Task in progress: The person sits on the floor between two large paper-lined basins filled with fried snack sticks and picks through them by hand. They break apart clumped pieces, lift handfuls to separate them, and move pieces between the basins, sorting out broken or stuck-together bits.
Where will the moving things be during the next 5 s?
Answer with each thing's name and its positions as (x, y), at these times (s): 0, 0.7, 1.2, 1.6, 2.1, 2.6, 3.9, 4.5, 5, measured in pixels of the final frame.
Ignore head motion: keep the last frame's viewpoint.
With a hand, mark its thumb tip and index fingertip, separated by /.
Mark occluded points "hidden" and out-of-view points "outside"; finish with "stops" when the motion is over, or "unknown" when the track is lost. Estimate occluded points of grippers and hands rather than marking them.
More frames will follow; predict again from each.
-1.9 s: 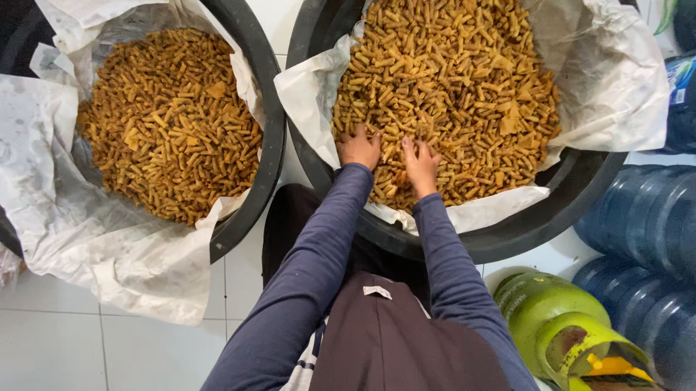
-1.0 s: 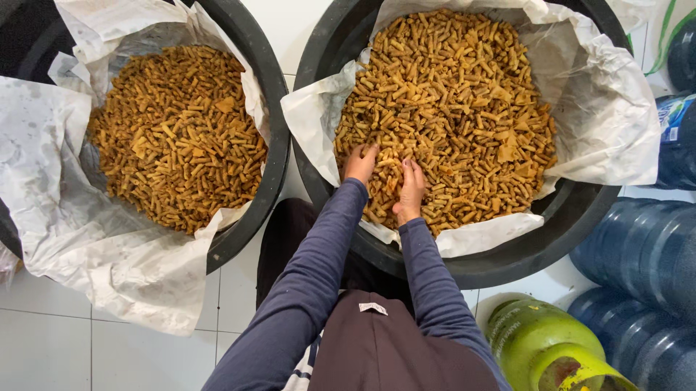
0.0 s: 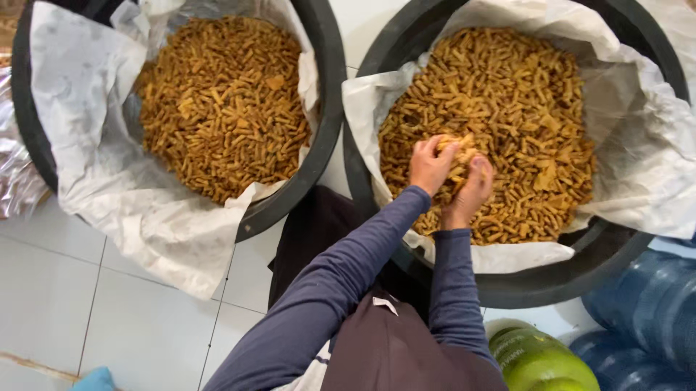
handful of fried snack sticks: (457, 157) (223, 90) hidden hidden hidden hidden hidden hidden hidden
left hand: (454, 146)/(445, 138) (196, 73)/(202, 66) (218, 112)/(200, 114) (289, 134)/(269, 127) (305, 138)/(292, 123) (312, 137)/(300, 115) (425, 110)/(401, 94) (424, 114)/(405, 104) (418, 116)/(397, 101)
right hand: (480, 159)/(477, 154) (231, 77)/(234, 70) (289, 149)/(280, 135) (457, 206)/(465, 197) (432, 211)/(436, 199) (414, 197)/(412, 181) (478, 139)/(502, 139) (479, 141)/(501, 148) (465, 132)/(487, 134)

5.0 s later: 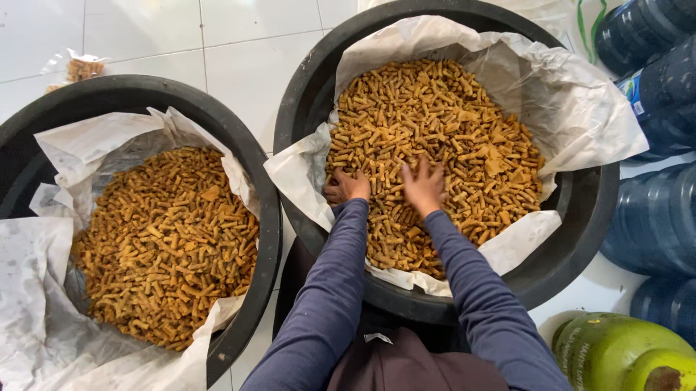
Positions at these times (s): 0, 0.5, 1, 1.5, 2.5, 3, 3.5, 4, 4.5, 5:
handful of fried snack sticks: hidden hidden hidden hidden (385, 153) (247, 113) hidden hidden hidden hidden
left hand: (359, 172)/(335, 168) (360, 171)/(342, 171) (356, 165)/(336, 165) (363, 156)/(340, 164) (380, 149)/(381, 150) (238, 124)/(249, 110) (112, 186)/(109, 186) (331, 128)/(335, 121) (322, 165)/(316, 179) (328, 163)/(324, 173)
right hand: (405, 164)/(426, 158) (387, 169)/(406, 158) (387, 167)/(404, 158) (379, 170)/(396, 154) (392, 158)/(397, 148) (247, 132)/(257, 105) (159, 191)/(151, 176) (446, 126)/(442, 126) (344, 117)/(352, 97) (364, 190)/(363, 169)

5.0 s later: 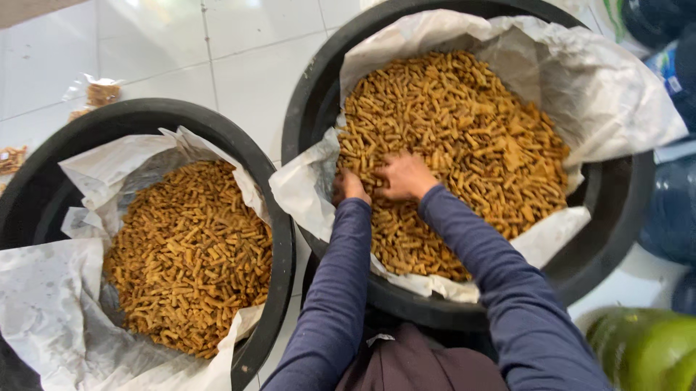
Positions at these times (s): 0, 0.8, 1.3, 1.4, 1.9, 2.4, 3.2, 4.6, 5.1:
handful of fried snack sticks: hidden hidden hidden hidden hidden (397, 185) (415, 170) (195, 197) hidden
left hand: (342, 167)/(339, 177) (355, 170)/(336, 179) (363, 166)/(340, 179) (364, 166)/(342, 176) (370, 163)/(352, 171) (381, 159)/(359, 164) (394, 145)/(395, 147) (139, 188)/(142, 167) (117, 208)/(123, 198)
right hand: (380, 193)/(378, 171) (409, 178)/(427, 164) (404, 179)/(423, 168) (401, 177)/(424, 163) (407, 172)/(422, 163) (409, 167)/(424, 160) (434, 156)/(428, 149) (203, 168)/(199, 163) (224, 214)/(214, 204)

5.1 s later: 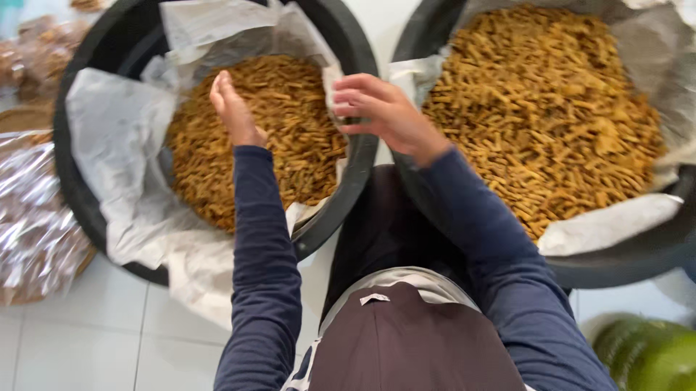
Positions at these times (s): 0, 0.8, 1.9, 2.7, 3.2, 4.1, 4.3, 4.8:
handful of fried snack sticks: hidden hidden hidden hidden hidden (485, 144) (492, 143) (525, 125)
left hand: (219, 69)/(219, 65) (455, 142)/(428, 132) (461, 134)/(442, 141) (457, 135)/(437, 138) (459, 139)/(432, 134) (482, 121)/(472, 124) (496, 118)/(491, 120) (524, 96)/(523, 95)
right hand: (352, 94)/(336, 85) (524, 163)/(547, 165) (498, 166)/(529, 165) (494, 150)/(503, 156) (490, 150)/(499, 150) (504, 137)/(496, 137) (511, 134)/(505, 127) (546, 112)/(538, 104)

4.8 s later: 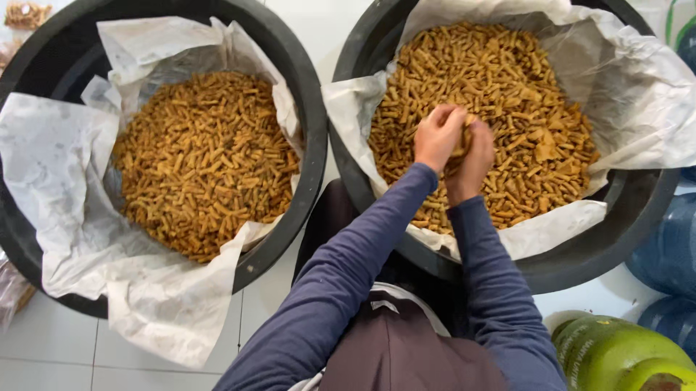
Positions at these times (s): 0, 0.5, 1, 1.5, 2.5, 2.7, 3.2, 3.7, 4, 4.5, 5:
handful of fried snack sticks: (462, 139) (259, 71) hidden hidden hidden hidden hidden hidden hidden hidden hidden
handful of fried snack sticks: hidden hidden hidden hidden hidden hidden hidden hidden hidden (428, 159) (444, 144)
left hand: (459, 112)/(459, 111) (231, 52)/(235, 35) (194, 92)/(177, 89) (394, 110)/(400, 116) (395, 134)/(367, 143) (396, 138)/(368, 142) (401, 138)/(383, 145) (405, 131)/(378, 133) (409, 131)/(381, 131) (417, 132)/(390, 130) (430, 118)/(432, 118)
right hand: (479, 127)/(472, 119) (270, 58)/(270, 41) (262, 144)/(247, 124) (507, 93)/(513, 91) (487, 146)/(511, 145) (443, 150)/(470, 151) (474, 149)/(496, 154) (449, 146)/(463, 148) (449, 145)/(454, 147) (455, 145)/(454, 145) (474, 134)/(467, 130)

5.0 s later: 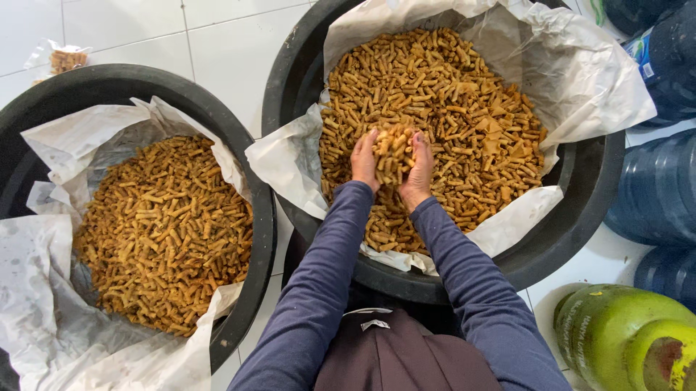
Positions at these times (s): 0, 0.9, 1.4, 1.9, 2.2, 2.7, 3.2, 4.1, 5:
handful of fried snack sticks: (394, 154) (252, 113) hidden hidden hidden hidden hidden hidden hidden
left hand: (373, 132)/(377, 131) (197, 97)/(203, 82) (80, 214)/(99, 201) (348, 118)/(352, 116) (332, 143)/(320, 163) (337, 151)/(321, 166) (344, 157)/(327, 170) (347, 149)/(331, 155) (362, 135)/(351, 139)
right hand: (418, 139)/(412, 136) (273, 86)/(269, 77) (130, 209)/(123, 201) (443, 101)/(444, 100) (430, 115)/(450, 115) (389, 144)/(383, 144) (394, 149)/(405, 151) (379, 145)/(393, 142) (394, 137)/(390, 136)

